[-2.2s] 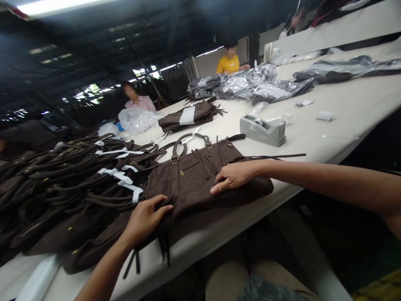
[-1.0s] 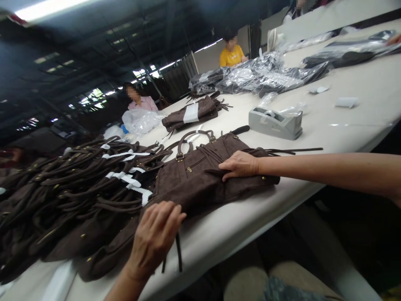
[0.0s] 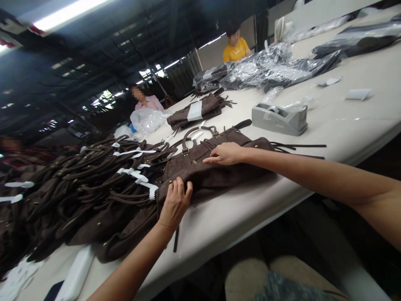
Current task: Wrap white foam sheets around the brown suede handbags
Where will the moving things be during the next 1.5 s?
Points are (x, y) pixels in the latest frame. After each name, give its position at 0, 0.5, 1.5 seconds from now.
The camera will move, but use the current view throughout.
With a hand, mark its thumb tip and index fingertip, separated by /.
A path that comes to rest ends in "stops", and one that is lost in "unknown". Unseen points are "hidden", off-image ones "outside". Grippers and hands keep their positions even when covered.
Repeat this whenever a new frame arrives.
left hand: (185, 193)/(190, 183) (186, 199)/(195, 186) (170, 198)/(157, 204)
right hand: (205, 165)/(216, 162) (204, 172)/(205, 167) (208, 174)/(213, 171)

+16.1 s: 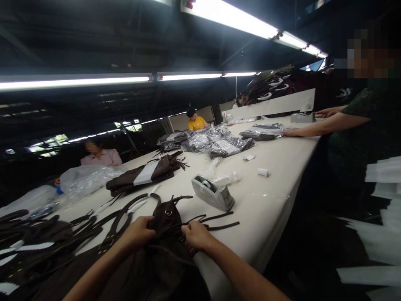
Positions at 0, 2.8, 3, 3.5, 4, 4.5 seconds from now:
brown suede handbag: (141, 263) outside outside outside outside outside
left hand: (153, 234)/(160, 228) outside/(195, 288) outside/(173, 272) (181, 296)/(189, 270) outside/(184, 299) outside
right hand: (181, 227)/(181, 233) (191, 255)/(190, 227) (191, 253)/(195, 227) (194, 266)/(202, 271) (189, 294)/(190, 284) (188, 297)/(192, 287)

